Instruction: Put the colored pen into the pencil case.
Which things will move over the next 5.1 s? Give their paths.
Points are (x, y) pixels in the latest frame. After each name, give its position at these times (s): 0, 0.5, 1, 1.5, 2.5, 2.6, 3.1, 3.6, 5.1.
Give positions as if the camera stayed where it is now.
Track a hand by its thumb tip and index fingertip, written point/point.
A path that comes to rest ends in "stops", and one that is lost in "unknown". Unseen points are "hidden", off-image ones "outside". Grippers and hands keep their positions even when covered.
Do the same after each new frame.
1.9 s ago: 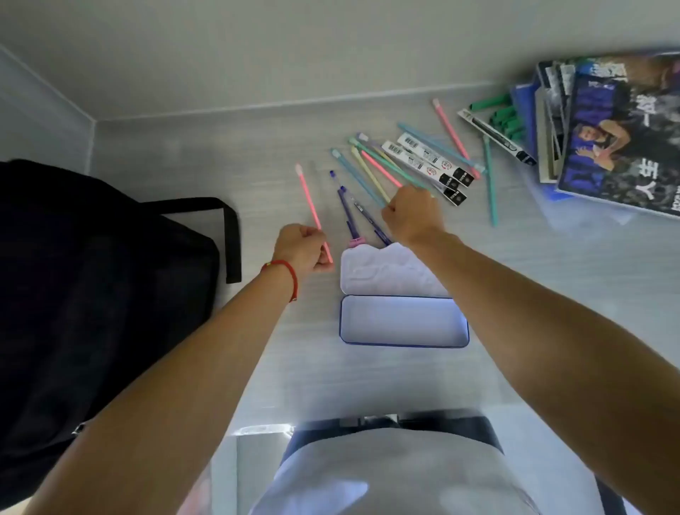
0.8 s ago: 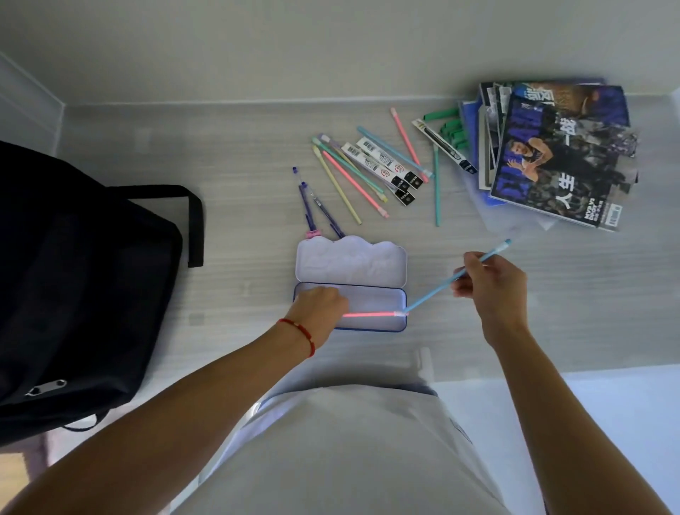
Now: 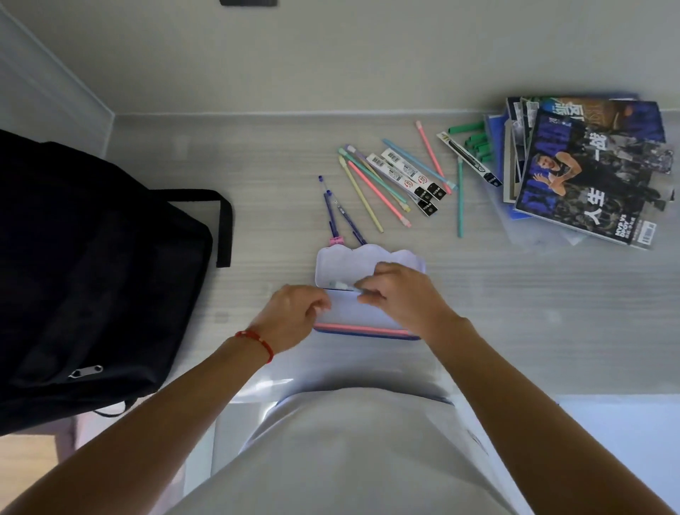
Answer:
light blue pen: (353, 288) (339, 317) (363, 327) (372, 330) stops
pale yellow pen: (361, 194) (361, 194) (361, 194) (361, 194) (350, 269) (348, 277) (368, 308) (375, 321) (371, 321)
pink pen: (379, 194) (379, 194) (379, 194) (372, 186) (371, 286) (376, 286) (446, 263) (451, 283) (372, 308)
left hand: (306, 305)/(325, 308) (323, 320)/(332, 311) (329, 332)/(324, 329) (336, 275)/(337, 258) (348, 266)/(355, 272) (347, 273)/(351, 282) (346, 308)/(357, 308) (362, 322)/(374, 316) (323, 307)/(331, 306)
right hand: (360, 293)/(362, 289) (342, 314)/(344, 303) (387, 330)/(386, 328) (382, 225)/(387, 217) (377, 298)/(386, 304) (385, 302)/(391, 307) (445, 279)/(445, 287) (450, 298)/(449, 306) (421, 310)/(420, 310)

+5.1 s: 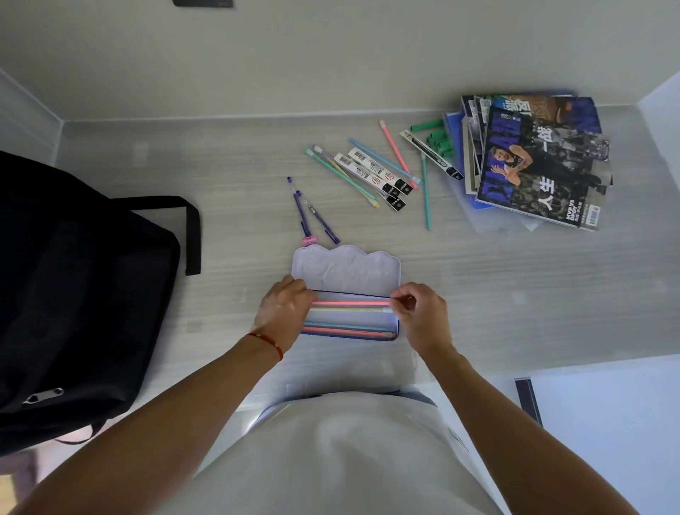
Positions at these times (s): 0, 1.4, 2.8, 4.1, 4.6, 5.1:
mint green pen: (341, 175) (341, 175) (339, 176) (352, 291) (363, 295) (349, 305)
pale yellow pen: (350, 179) (350, 179) (346, 175) (340, 293) (297, 251) (307, 262)
left hand: (300, 307)/(308, 305) (305, 302)/(313, 304) (300, 249)/(316, 246) (345, 302)/(344, 299) (304, 253)/(304, 256) (305, 267)/(309, 265)
right hand: (396, 302)/(395, 302) (391, 302)/(392, 305) (373, 199)/(373, 193) (381, 257)/(382, 254) (397, 296)/(399, 294) (378, 307)/(382, 307)

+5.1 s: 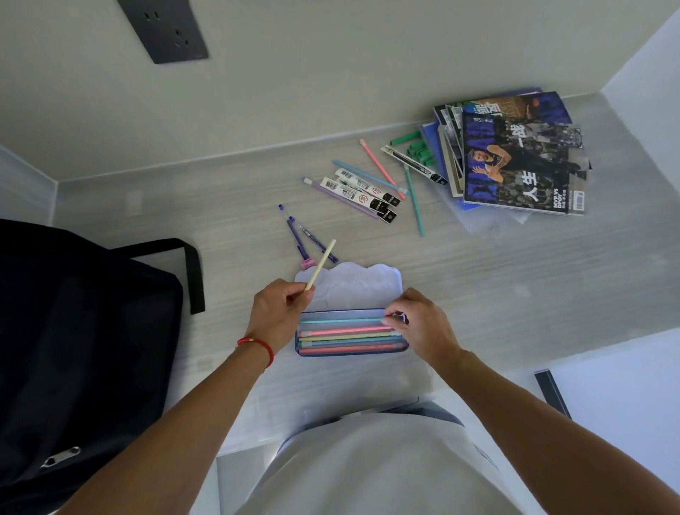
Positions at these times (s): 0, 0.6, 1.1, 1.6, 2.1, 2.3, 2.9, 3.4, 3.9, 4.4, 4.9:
pale yellow pen: (309, 285) (322, 284) (336, 272) (364, 311) (358, 317) (359, 317) (361, 316) (369, 313) stops
mint green pen: (414, 201) (414, 201) (414, 201) (414, 201) (414, 201) (414, 201) (414, 201) (414, 201) (411, 204) (413, 282) (342, 295)
left hand: (308, 289)/(312, 287) (323, 284)/(328, 285) (330, 283)/(340, 280) (347, 325)/(359, 310) (322, 343)/(328, 334) (317, 347)/(328, 334) (343, 330)/(341, 313) (327, 323)/(330, 317) (326, 288)/(332, 281) (293, 292)/(298, 291) (316, 266)/(327, 269)
right hand: (385, 319)/(389, 318) (375, 304)/(382, 313) (393, 279)/(392, 288) (399, 304)/(402, 305) (389, 317)/(395, 317) (394, 314)/(402, 318) (394, 334)/(399, 325) (403, 286)/(405, 288) (415, 237)/(423, 239) (445, 319)/(447, 323) (382, 314)/(387, 317)

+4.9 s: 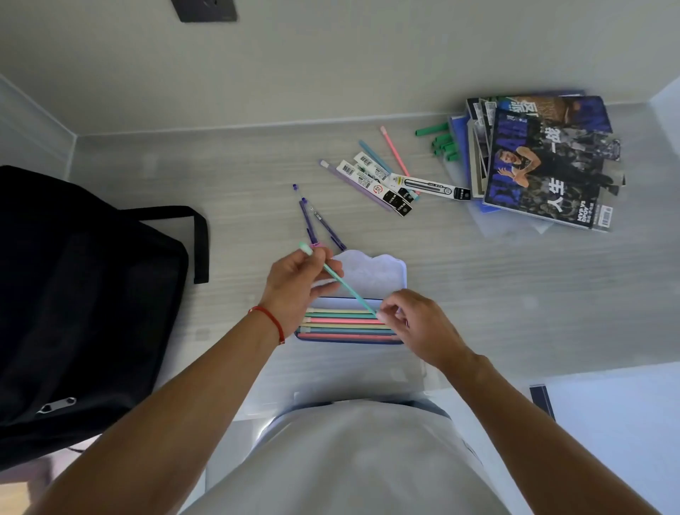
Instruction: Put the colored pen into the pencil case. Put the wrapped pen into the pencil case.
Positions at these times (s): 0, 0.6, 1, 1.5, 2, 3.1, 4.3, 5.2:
mint green pen: (345, 285) (392, 282) (367, 301) (368, 304) (364, 306) (353, 305) stops
pink pen: (397, 158) (397, 158) (397, 158) (397, 158) (397, 158) (401, 182) (318, 289) (325, 245)
light blue pen: (381, 165) (381, 165) (381, 165) (381, 165) (381, 165) (404, 176) (324, 292) (331, 247)
pen in black-and-white wrapper: (430, 188) (430, 188) (430, 188) (430, 188) (430, 188) (430, 188) (376, 283) (430, 259)
left hand: (322, 252)/(334, 256) (395, 284)/(404, 277) (347, 293)/(353, 291) (336, 323)/(345, 303) (329, 304)/(336, 299) (331, 282)/(334, 264) (328, 305)/(334, 309) (327, 261)/(326, 257)
right hand: (383, 308)/(388, 311) (411, 286)/(412, 283) (399, 305)/(402, 303) (401, 309)/(404, 295) (395, 301)/(405, 297) (409, 193)/(413, 180) (370, 288)/(387, 278) (371, 197)/(369, 187)

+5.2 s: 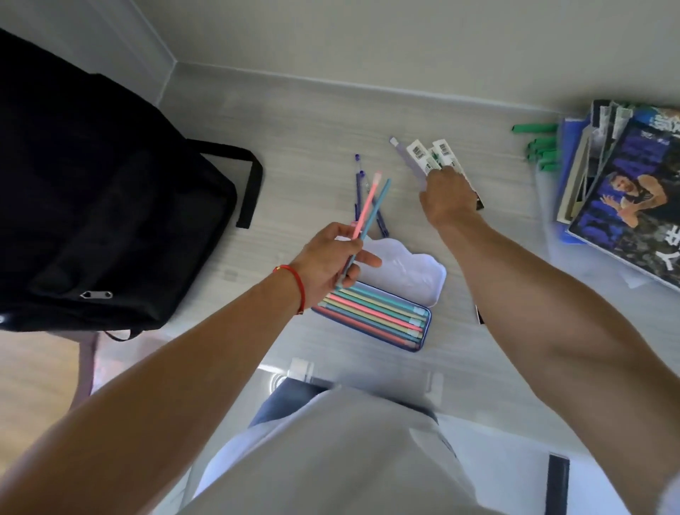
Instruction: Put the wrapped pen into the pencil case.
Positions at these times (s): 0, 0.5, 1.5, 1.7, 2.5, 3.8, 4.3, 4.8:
pink pen: (359, 226) (355, 231) (348, 267) (371, 290) (360, 322) (365, 327) stops
light blue pen: (364, 230) (359, 247) (355, 271) (372, 282) (364, 314) (366, 317) stops
lavender pen: (414, 168) (417, 220) (355, 259) (371, 283) (362, 317) stops
left hand: (359, 244)/(359, 239) (360, 245)/(373, 238) (361, 270)/(382, 260) (333, 287)/(340, 255) (325, 302)/(332, 291) (325, 306)/(330, 297) (332, 300)/(334, 296) (330, 308)/(336, 302)
right hand: (434, 189)/(436, 178) (412, 256)/(409, 236) (359, 287)/(362, 306) (388, 297)/(393, 301) (395, 326)/(399, 323) (405, 335)/(407, 329) (404, 339)/(408, 334) (410, 330)/(409, 332)

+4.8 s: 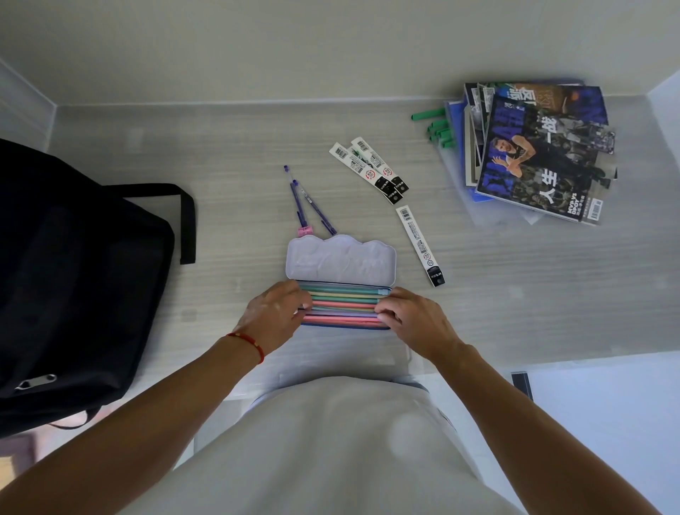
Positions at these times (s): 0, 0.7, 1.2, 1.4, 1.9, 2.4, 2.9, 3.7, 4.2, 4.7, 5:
pen in black-and-white wrapper: (420, 246) (420, 246) (418, 241) (415, 243) (341, 306) (350, 303) stops
bunch of wrapped pens: (370, 170) (370, 170) (370, 170) (370, 170) (370, 170) (368, 167) (363, 171) (352, 246) (254, 271) (248, 279) (252, 261)
left hand: (304, 314)/(307, 307) (307, 310)/(309, 301) (313, 302)/(320, 297) (306, 294)/(315, 287) (286, 294)/(296, 278) (297, 248)/(308, 229) (283, 282)/(287, 262) (338, 266)/(339, 265) (273, 260)/(266, 262) (265, 271)/(265, 268) (273, 255)/(269, 257)
right hand: (380, 311)/(380, 313) (380, 321)/(381, 315) (422, 271)/(437, 260) (427, 269)/(436, 266) (376, 303)/(374, 303) (375, 209)/(380, 193) (379, 189)/(390, 174) (377, 266)/(370, 258) (309, 207)/(326, 197) (324, 207)/(324, 193) (340, 215)/(336, 204)

